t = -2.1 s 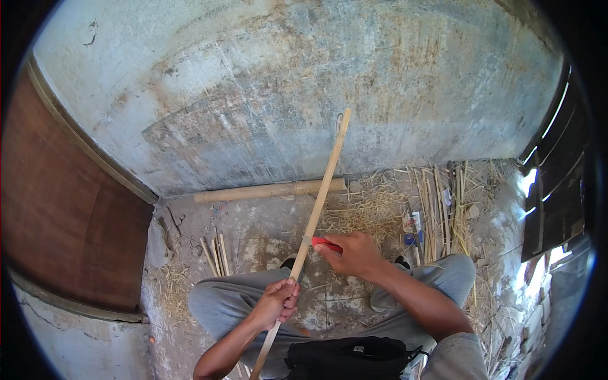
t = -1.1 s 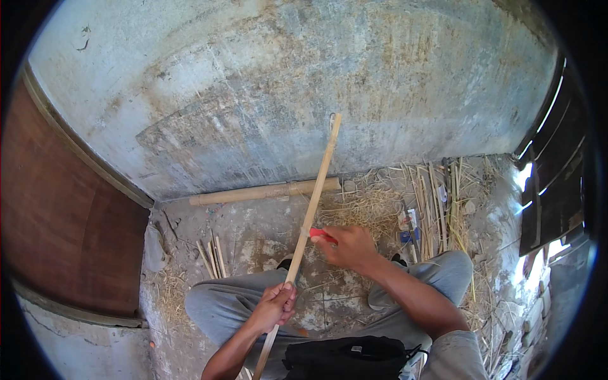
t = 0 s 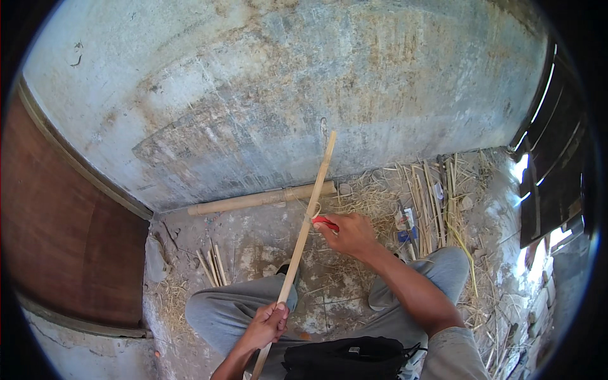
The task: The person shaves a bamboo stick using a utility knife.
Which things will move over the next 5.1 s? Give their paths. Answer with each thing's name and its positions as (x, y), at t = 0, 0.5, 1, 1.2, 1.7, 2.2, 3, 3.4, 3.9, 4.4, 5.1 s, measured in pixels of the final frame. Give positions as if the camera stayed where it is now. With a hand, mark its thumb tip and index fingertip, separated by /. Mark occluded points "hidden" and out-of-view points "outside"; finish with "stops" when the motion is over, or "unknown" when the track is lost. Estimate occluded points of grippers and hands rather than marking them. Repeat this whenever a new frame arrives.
long thin bamboo strip: (295, 263) (298, 273) (288, 272) (290, 267) (300, 239) (306, 235) (300, 239) (303, 239) (302, 241) (303, 244) (309, 249)
red utility knife: (329, 224) (347, 201) (316, 247) (313, 255) (323, 234) (326, 234) (322, 240) (326, 230) (325, 234) (326, 236) (334, 222)
left hand: (283, 304)/(285, 319) (275, 331)/(280, 344) (279, 316)/(286, 326) (282, 310)/(289, 319) (296, 273)/(295, 270) (302, 259)/(304, 260) (301, 263)/(302, 268) (302, 264)/(303, 268) (302, 264)/(303, 268) (302, 265)/(302, 271) (304, 274)/(304, 283)
right hand: (320, 225)/(327, 223) (340, 199)/(346, 201) (308, 249)/(314, 244) (306, 261)/(313, 254) (313, 240)/(319, 234) (317, 237)/(323, 231) (316, 255)/(325, 237) (322, 240)/(329, 225) (319, 236)/(321, 225) (318, 237)/(327, 237) (326, 223)/(333, 222)

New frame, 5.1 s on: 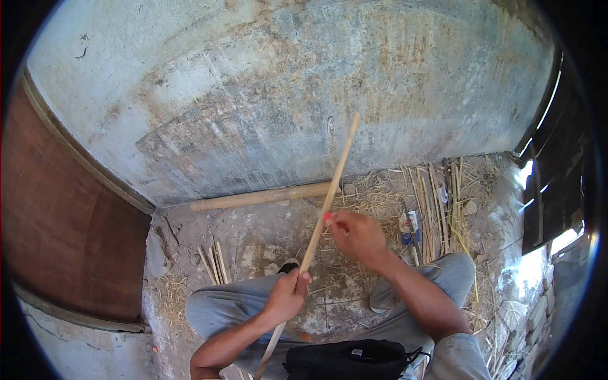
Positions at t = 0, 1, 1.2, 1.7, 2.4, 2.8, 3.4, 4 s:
long thin bamboo strip: (311, 250) (298, 265) (293, 276) (290, 287) (282, 275) (297, 281) (299, 285) (295, 280)
red utility knife: (337, 223) (336, 216) (341, 212) (344, 209) (363, 191) (361, 192) (358, 195) (362, 191)
left hand: (305, 275)/(305, 284) (283, 315)/(285, 320) (276, 326)/(278, 331) (270, 339)/(275, 345) (266, 332)/(269, 331) (274, 333)/(277, 331) (276, 335)/(279, 333) (275, 334)/(283, 334)
right hand: (329, 224)/(335, 224) (331, 213)/(338, 213) (333, 211)/(342, 211) (338, 210)/(348, 208) (354, 191)/(363, 188) (349, 191)/(351, 186) (351, 194)/(353, 191) (353, 194)/(353, 193)

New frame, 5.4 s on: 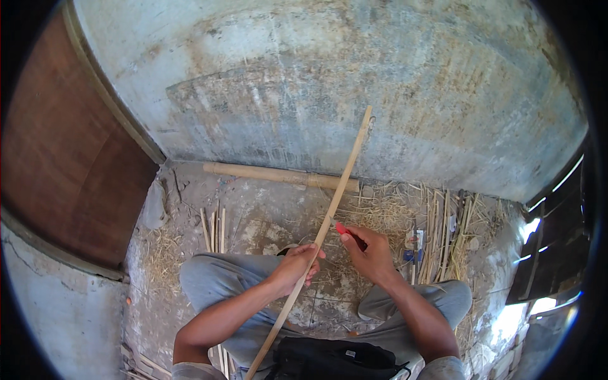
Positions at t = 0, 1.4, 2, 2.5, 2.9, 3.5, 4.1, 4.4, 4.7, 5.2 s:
long thin bamboo strip: (318, 242) (319, 250) (318, 249) (323, 245) (323, 247) (321, 254) (307, 266) (300, 278) (295, 281) (285, 298)
red utility knife: (351, 237) (345, 244) (341, 245) (344, 244) (354, 231) (369, 215) (360, 219) stops
left hand: (315, 245)/(322, 257) (315, 247)/(325, 264) (313, 249)/(323, 268) (314, 250)/(318, 269) (313, 253)/(315, 274) (306, 266)/(306, 288) (280, 294)/(281, 315) (272, 307)/(274, 327) (268, 313)/(271, 332) (257, 327)/(260, 343)
right hand: (345, 236)/(346, 230) (338, 246)/(342, 237) (337, 247)/(341, 238) (340, 246)/(345, 236) (348, 235)/(353, 226) (364, 215)/(370, 209) (356, 222)/(361, 215) (358, 220)/(362, 213) (356, 220)/(360, 215) (360, 217)/(363, 212)

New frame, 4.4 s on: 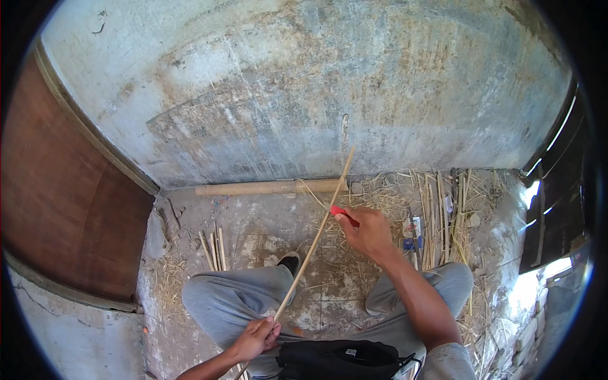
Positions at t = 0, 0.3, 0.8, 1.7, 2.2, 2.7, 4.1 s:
long thin bamboo strip: (294, 284) (289, 287) (283, 305) (280, 314) (278, 311) (277, 318) (320, 236)
left hand: (270, 316)/(275, 335) (267, 322)/(274, 339) (260, 336)/(266, 352) (257, 358)/(258, 358) (258, 362)/(256, 358) (246, 354)/(245, 371) (306, 238)/(326, 261)
right hand: (339, 220)/(343, 213) (338, 221)/(342, 215) (342, 216)/(346, 211) (338, 222)/(342, 220) (337, 223)/(342, 219) (348, 214)/(352, 211) (331, 213)/(334, 223)

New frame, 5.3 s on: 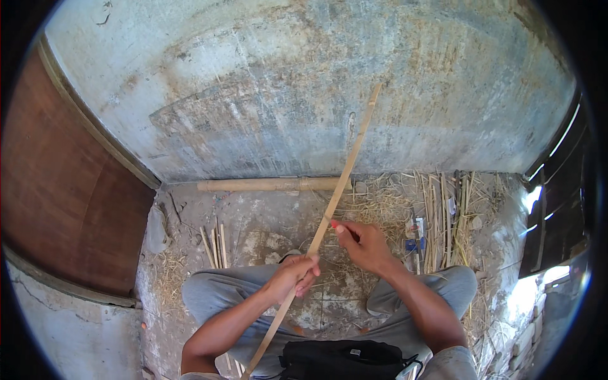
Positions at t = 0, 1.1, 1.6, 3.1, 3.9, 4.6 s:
long thin bamboo strip: (320, 233) (325, 231) (326, 232) (295, 284) (297, 245) (305, 237)
red utility knife: (346, 231) (340, 244) (348, 230) (372, 198) (344, 219) (323, 252)
left hand: (313, 255)/(317, 271) (326, 276)/(305, 275) (320, 286)/(301, 279) (267, 354)/(248, 353) (275, 319)/(284, 308) (279, 301)/(292, 310)
right hand: (341, 227)/(339, 225) (331, 248)/(337, 239) (339, 231)/(346, 225) (365, 196)/(370, 198) (339, 216)/(339, 214) (314, 256)/(320, 247)

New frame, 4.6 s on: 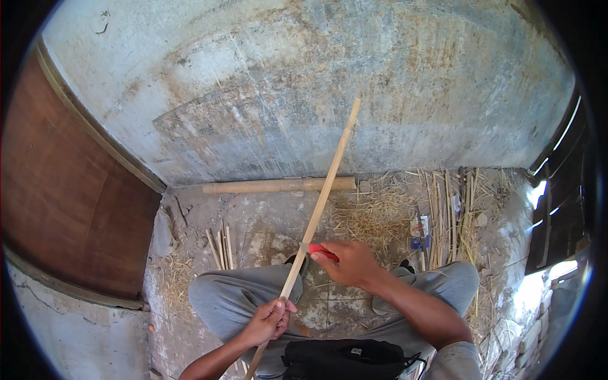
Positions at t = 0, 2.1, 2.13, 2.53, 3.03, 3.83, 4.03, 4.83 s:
long thin bamboo strip: (308, 237) (304, 275) (304, 276) (290, 265) (281, 257) (279, 279) (264, 276) (245, 255)
red utility knife: (325, 253) (364, 205) (362, 207) (361, 220) (401, 189) (410, 189) (417, 190) (333, 245)
left hand: (283, 301)/(295, 310) (272, 336)/(276, 343) (271, 335)/(275, 342) (255, 326)/(255, 320) (235, 323)/(238, 318) (221, 333)/(220, 327) (206, 330)/(206, 324) (165, 268)/(168, 262)
right hand: (316, 257)/(322, 248) (356, 202)/(361, 207) (355, 203)/(360, 208) (351, 214)/(358, 213) (379, 181)/(383, 178) (395, 176)/(391, 176) (401, 176)/(398, 176) (328, 248)/(328, 235)

